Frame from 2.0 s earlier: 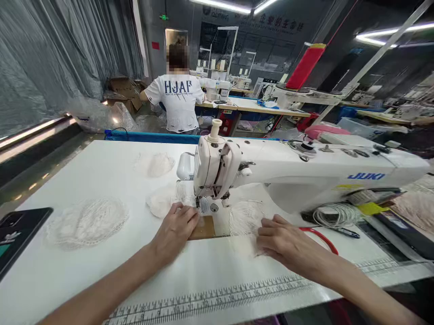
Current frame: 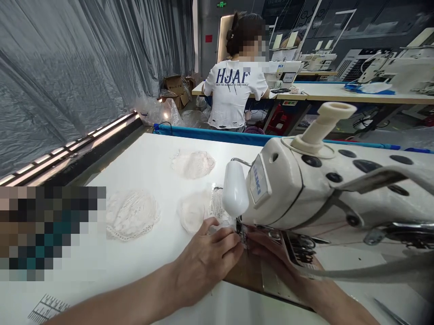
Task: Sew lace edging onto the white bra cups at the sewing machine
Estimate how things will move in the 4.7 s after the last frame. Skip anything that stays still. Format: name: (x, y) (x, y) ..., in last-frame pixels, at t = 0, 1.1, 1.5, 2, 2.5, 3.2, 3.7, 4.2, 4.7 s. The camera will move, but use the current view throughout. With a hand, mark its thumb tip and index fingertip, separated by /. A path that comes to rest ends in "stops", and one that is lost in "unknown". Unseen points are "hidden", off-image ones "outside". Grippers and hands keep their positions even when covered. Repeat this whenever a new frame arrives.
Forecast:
left hand: (232, 248)/(246, 247) (237, 253)/(242, 252) (238, 254)/(241, 253) (239, 255)/(244, 245) (236, 253)/(241, 249) (235, 252)/(242, 246) (233, 250)/(235, 253) (239, 254)/(233, 253) (242, 265)/(237, 234)
right hand: (263, 249)/(250, 235) (263, 246)/(249, 233) (261, 249)/(250, 234) (268, 253)/(252, 239) (261, 258)/(242, 248) (261, 262)/(240, 252) (260, 266)/(244, 254) (259, 265)/(244, 250) (261, 256)/(247, 241)

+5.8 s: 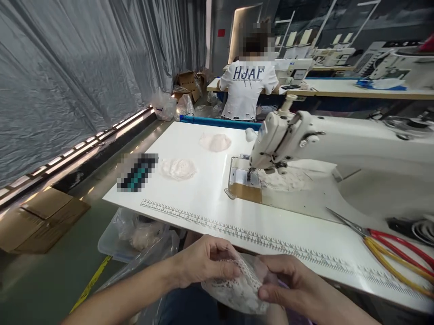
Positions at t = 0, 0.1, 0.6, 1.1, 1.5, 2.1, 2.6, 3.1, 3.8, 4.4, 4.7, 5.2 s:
white lace-edged bra cup: (239, 283) (246, 293) outside (248, 324) (240, 321) (243, 314) (242, 316) (239, 307) (242, 303) (243, 306) (246, 310) (248, 314)
left hand: (247, 276)/(240, 269) (251, 286)/(241, 283) outside/(251, 309) (254, 310)/(243, 314) (247, 303)/(239, 316) (232, 310)/(234, 313) (248, 315)/(239, 306) (239, 292)/(225, 305) (245, 301)/(233, 298) (245, 313)/(236, 305) (246, 310)/(237, 307) outside/(244, 312)
right hand: (258, 291)/(264, 298) (261, 304)/(267, 314) outside (252, 323)/(244, 300) (248, 324)/outside (251, 319)/outside (240, 299)/(247, 310) (244, 317)/outside (253, 323)/outside outside/(261, 324) outside outside

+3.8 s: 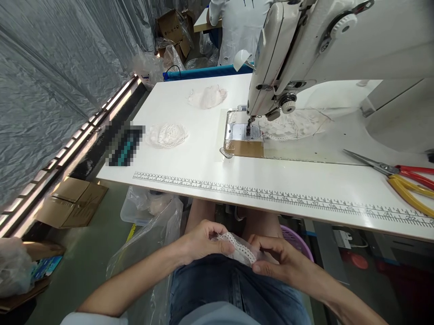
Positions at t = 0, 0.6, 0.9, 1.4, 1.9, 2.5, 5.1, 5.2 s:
white lace-edged bra cup: (240, 250) (241, 252) (244, 255) (246, 258) (246, 262) (246, 256) hidden (206, 190)
left hand: (241, 249)/(232, 246) (243, 258)/(235, 252) (243, 256)/(236, 253) (244, 270)/(243, 256) (245, 262)/(242, 262) (251, 258)/(244, 253) unknown
right hand: (250, 265)/(257, 268) (247, 268)/(259, 265) (251, 272)/(263, 270) (253, 268)/(265, 272) (256, 270)/(267, 279) (243, 261)/(254, 264) unknown

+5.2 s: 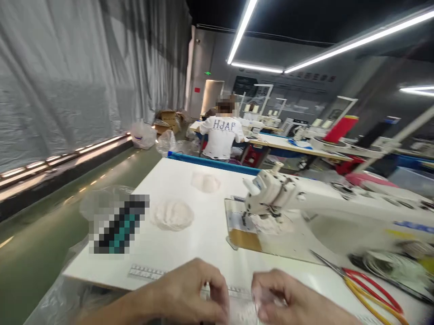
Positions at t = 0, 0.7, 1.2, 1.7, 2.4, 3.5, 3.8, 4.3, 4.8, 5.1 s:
white lace-edged bra cup: (241, 309) (274, 268) (265, 263) (266, 261) (265, 261) (261, 230) (260, 231) stops
left hand: outside/(226, 318) (249, 257)/(251, 262) (237, 248)/(253, 257) (244, 250)/(256, 255) (245, 250)/(255, 255) (242, 229)/(252, 228) (246, 232)/(249, 232) (245, 233)/(243, 238) (243, 231)/(243, 236) (242, 227)/(244, 227)
right hand: (259, 317)/(266, 317) (279, 241)/(272, 242) (258, 249)/(252, 237) (265, 238)/(259, 244) (265, 243)/(254, 238) unknown

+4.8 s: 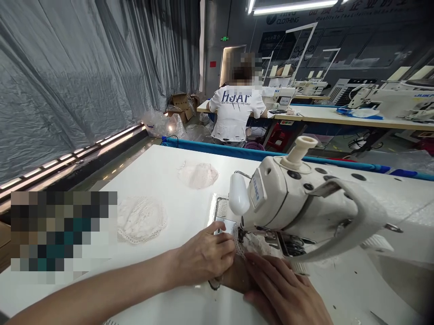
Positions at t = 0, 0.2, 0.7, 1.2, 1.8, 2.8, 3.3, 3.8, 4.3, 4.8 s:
white lace-edged bra cup: (260, 251) (259, 249) (260, 275) hidden hidden hidden hidden hidden hidden hidden
left hand: (230, 253)/(230, 259) (228, 246)/(234, 245) (211, 291)/(228, 262) unknown
right hand: (251, 287)/(244, 261) (251, 279)/(246, 253) (255, 300)/(249, 306) unknown

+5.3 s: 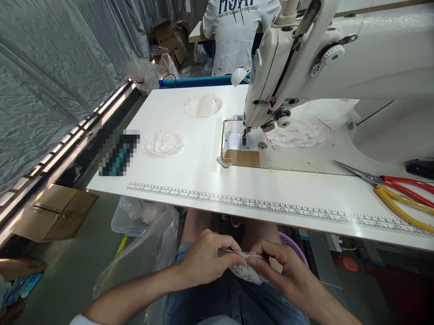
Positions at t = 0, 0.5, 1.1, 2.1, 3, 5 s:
white lace-edged bra cup: (248, 268) (210, 176) (225, 158) (226, 158) (220, 135) (222, 135)
left hand: (248, 259)/(245, 262) (234, 154)/(231, 159) (238, 139)/(234, 142) (248, 149)/(243, 150) (246, 141)/(248, 147) (245, 148)/(244, 150)
right hand: (247, 255)/(254, 269) (239, 161)/(249, 174) (260, 159)/(243, 158) (256, 167)/(246, 161) (253, 161)/(246, 153) (270, 147)/(262, 147)

